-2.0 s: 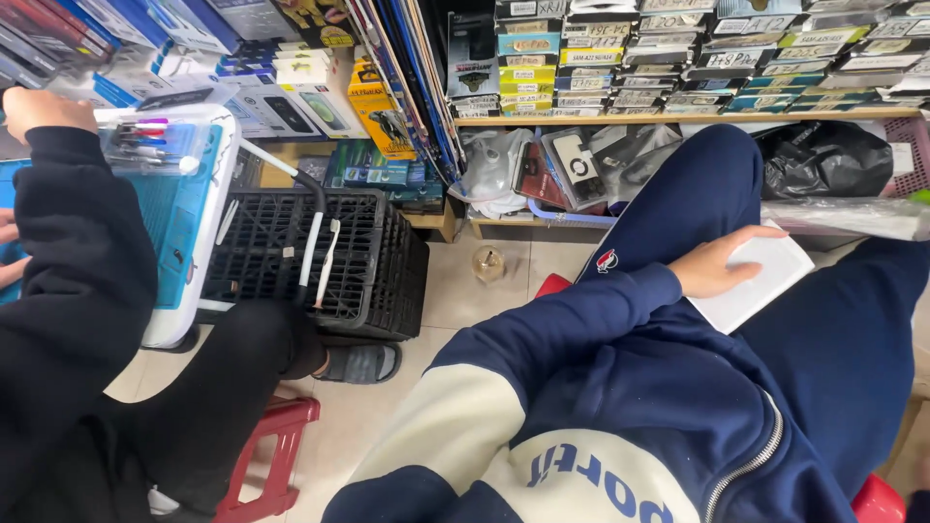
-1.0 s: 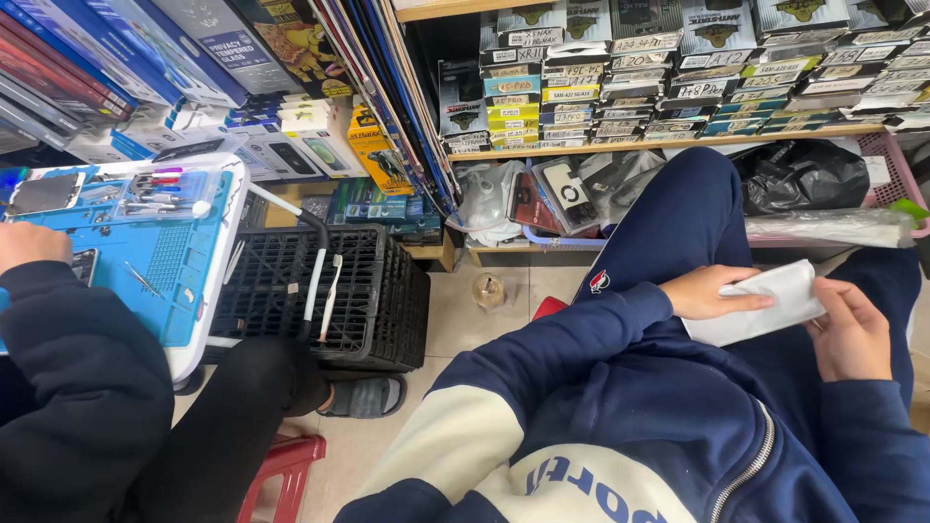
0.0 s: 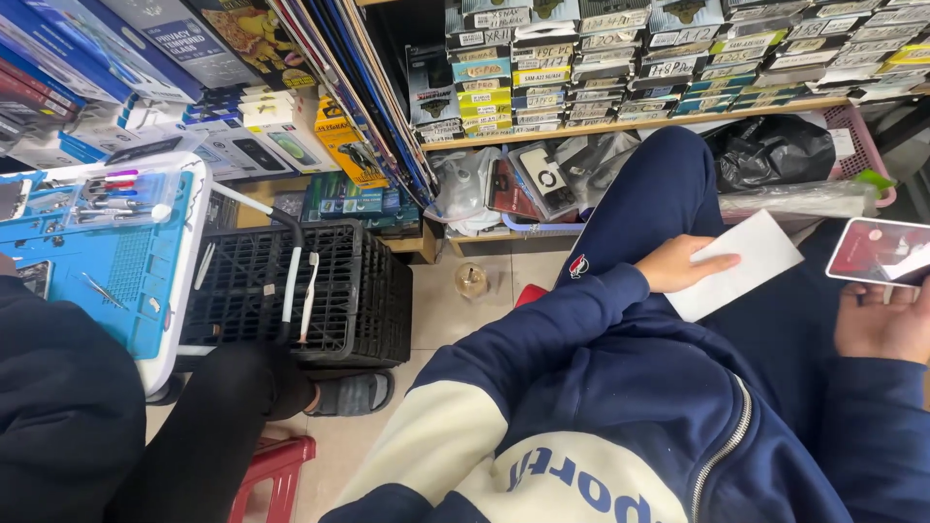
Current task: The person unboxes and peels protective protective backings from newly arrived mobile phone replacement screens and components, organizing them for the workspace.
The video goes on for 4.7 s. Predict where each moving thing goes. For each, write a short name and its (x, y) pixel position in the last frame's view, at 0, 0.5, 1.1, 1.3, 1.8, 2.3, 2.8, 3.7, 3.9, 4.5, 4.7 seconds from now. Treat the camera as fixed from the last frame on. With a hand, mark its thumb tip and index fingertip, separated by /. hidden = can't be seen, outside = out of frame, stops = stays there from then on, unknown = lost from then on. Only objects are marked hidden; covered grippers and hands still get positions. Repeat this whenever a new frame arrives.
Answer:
white paper sleeve: (735, 266) (720, 278) (713, 277) (715, 277) (713, 276) (712, 273) (709, 267) (708, 258) (710, 268) stops
screen protector with printed backing: (882, 253) (798, 253) (799, 243) (796, 253) (796, 245) (793, 235) (786, 229) (782, 217) (788, 233) (789, 242) (790, 248)
left hand: (740, 259)/(726, 274) (737, 259)/(744, 262) (735, 252)/(738, 259) (737, 255)/(747, 256) (735, 253)/(741, 256) (731, 248)/(732, 257) (727, 242)/(733, 243) (724, 235)/(732, 233) (728, 243)/(736, 246) (731, 249)/(738, 254) (733, 251)/(737, 257)
right hand: outside/(915, 261) (835, 250)/(871, 238) (772, 261)/(763, 229) (829, 246)/(863, 214) (777, 260)/(778, 224) (749, 274)/(738, 237) (746, 275)/(744, 230) (760, 271)/(741, 246) (812, 250)/(831, 215) (794, 253)/(807, 218) (790, 253)/(827, 212)

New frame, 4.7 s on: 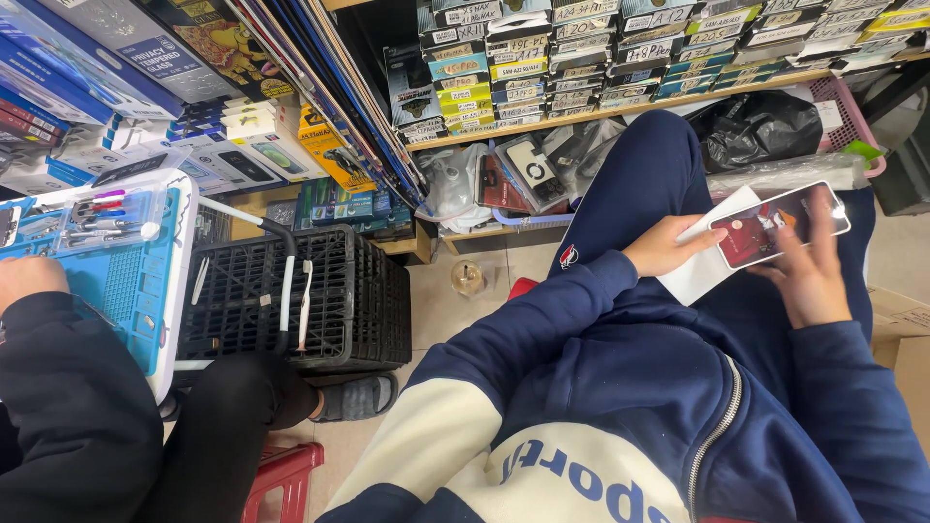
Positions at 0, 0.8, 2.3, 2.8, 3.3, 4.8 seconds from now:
screen protector with printed backing: (779, 225) (783, 220) (780, 221) (787, 209) (785, 223) (807, 218)
right hand: (779, 230)/(813, 187) (745, 250)/(730, 216) (770, 230)/(794, 192) (824, 219)/(853, 197) (786, 220)/(782, 221) (801, 222)/(798, 224)

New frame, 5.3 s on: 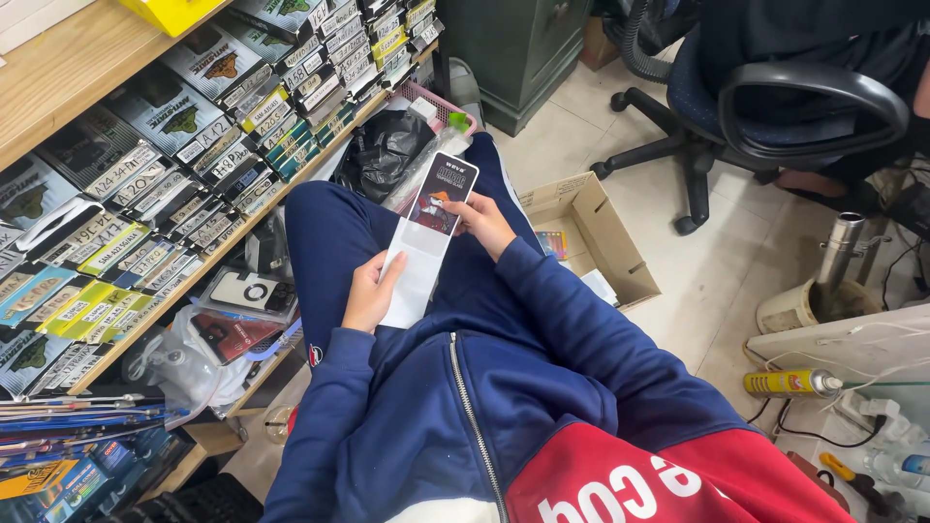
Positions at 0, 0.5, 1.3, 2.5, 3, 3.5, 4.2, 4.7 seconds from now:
white paper sleeve: (413, 272) (410, 271) (409, 269) (427, 253) (423, 241) (506, 146) (603, 294) (587, 299)
left hand: (407, 254)/(416, 256) (405, 251)/(414, 254) (406, 254)/(411, 251) (418, 250)/(424, 241) (410, 232)/(417, 232) (422, 272)/(445, 276) (415, 271)/(427, 273) (418, 260)/(428, 263)
right hand: (440, 203)/(442, 209) (426, 224)/(427, 227) (431, 219)/(446, 160) (438, 224)/(441, 223) unknown

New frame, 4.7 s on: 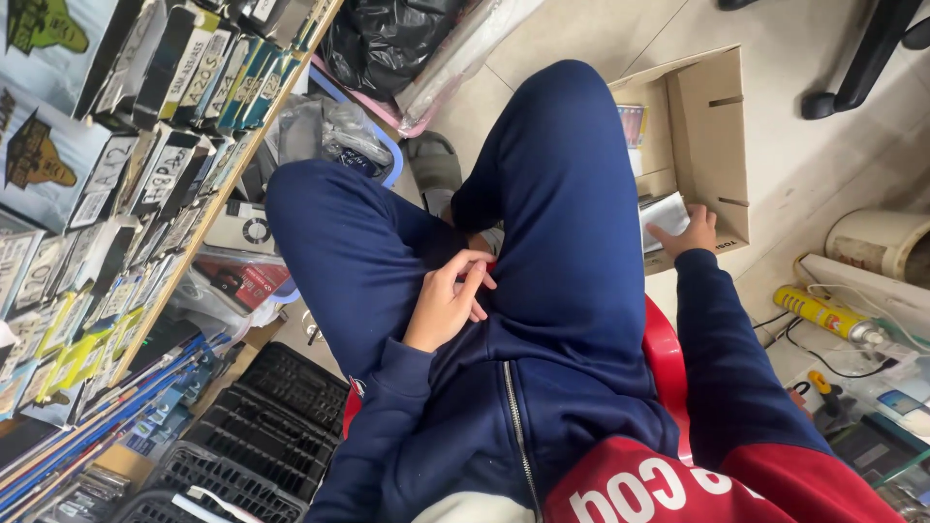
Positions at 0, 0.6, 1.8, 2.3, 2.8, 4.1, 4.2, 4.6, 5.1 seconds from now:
stack of white sleeves: (658, 232) (666, 224) (503, 191) (457, 254) (317, 379) (214, 406) (215, 404) (211, 406) (170, 442)
blue screen protector box: (629, 125) (629, 125) (629, 125) (616, 127) (662, 36) (308, 358) stops
left hand: (480, 266)/(492, 261) (484, 259)/(497, 256) (526, 216)/(536, 197) (467, 253)/(451, 212) (288, 357)/(288, 287) (183, 414)/(190, 359) (185, 411)/(193, 361) (182, 409)/(180, 369) (166, 426)/(135, 403)
right hand: (647, 227)/(686, 210) (656, 237)/(695, 216) (602, 153)/(619, 114) (604, 156)/(628, 112) (623, 67)/(677, 23) (337, 389)/(261, 336) (334, 389)/(262, 335) (341, 395)/(273, 340) (330, 396)/(268, 340)

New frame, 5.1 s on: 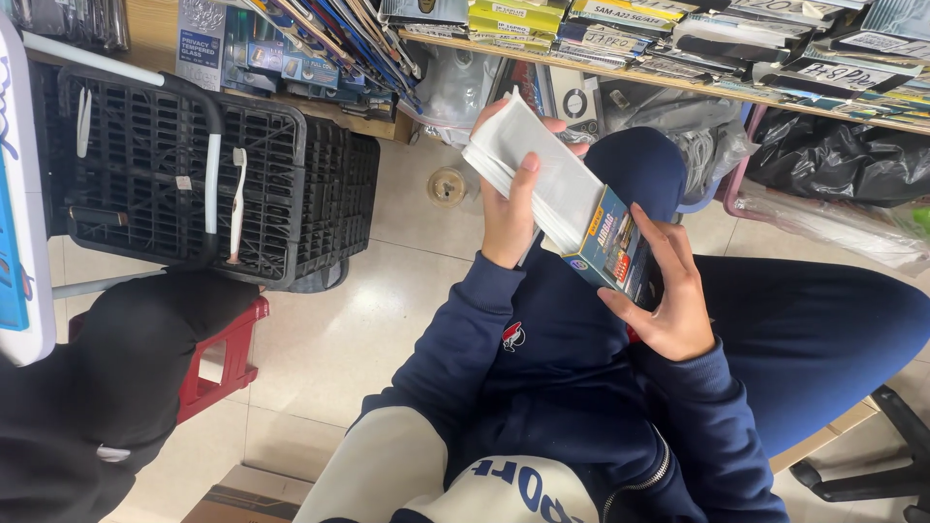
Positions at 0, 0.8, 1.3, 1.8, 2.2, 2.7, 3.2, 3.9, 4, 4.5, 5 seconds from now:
blue screen protector box: (613, 250) (619, 216) (622, 220) (617, 220) (625, 228) (619, 225) (625, 213) (649, 211) stops
left hand: (532, 155)/(505, 101) (595, 167)/(615, 114) (609, 185)/(644, 141) (592, 182)/(640, 138) (610, 194)/(648, 150) (608, 198)/(642, 154) (630, 226)/(639, 188) (591, 172)/(623, 168) (594, 179)/(627, 173) (598, 219)/(614, 160) (606, 234)/(621, 161)
right hand: (601, 290)/(636, 208) (592, 258)/(666, 187) (586, 257)/(663, 184) (589, 257)/(664, 182) (590, 267)/(674, 186) (586, 266)/(668, 187) (596, 263)/(670, 188) (686, 231)/(691, 198) (686, 231)/(692, 212) (695, 220)/(727, 175) (688, 229)/(693, 192)

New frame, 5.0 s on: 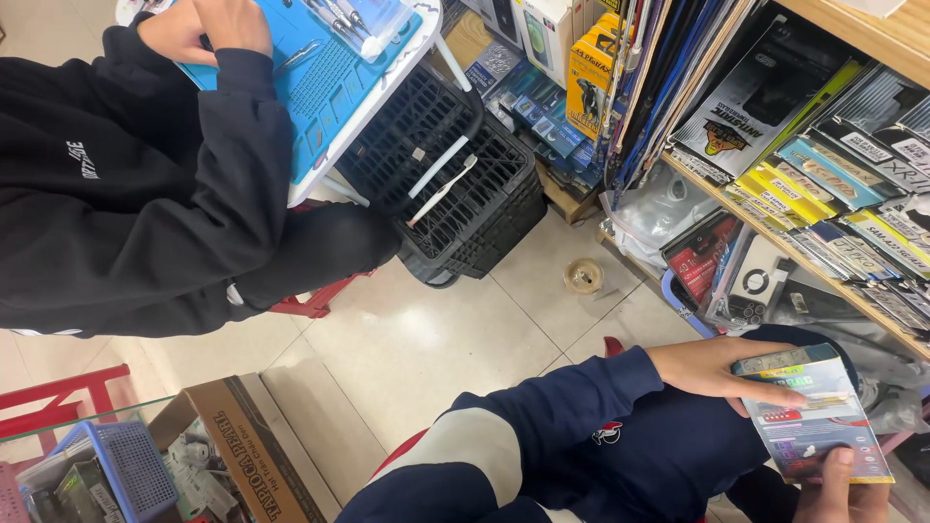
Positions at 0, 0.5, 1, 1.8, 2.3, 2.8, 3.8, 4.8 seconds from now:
blue screen protector box: (811, 413) (809, 412) (812, 412) (799, 388) (795, 396) (794, 392) (816, 415) (827, 454)
left hand: (789, 399)/(807, 352) (791, 397)/(815, 375) (793, 385)/(815, 366) (774, 335)/(793, 335) (768, 337)/(782, 340) (764, 336)/(778, 344) (833, 439)/(861, 381) (797, 455)/(848, 456)
right hand: (841, 451)/(857, 423) (841, 450)/(885, 424) (846, 450)/(850, 430) (858, 449)/(892, 449) outside/(399, 492) (520, 391)/(530, 363) (868, 457)/(851, 442) outside/(858, 432)

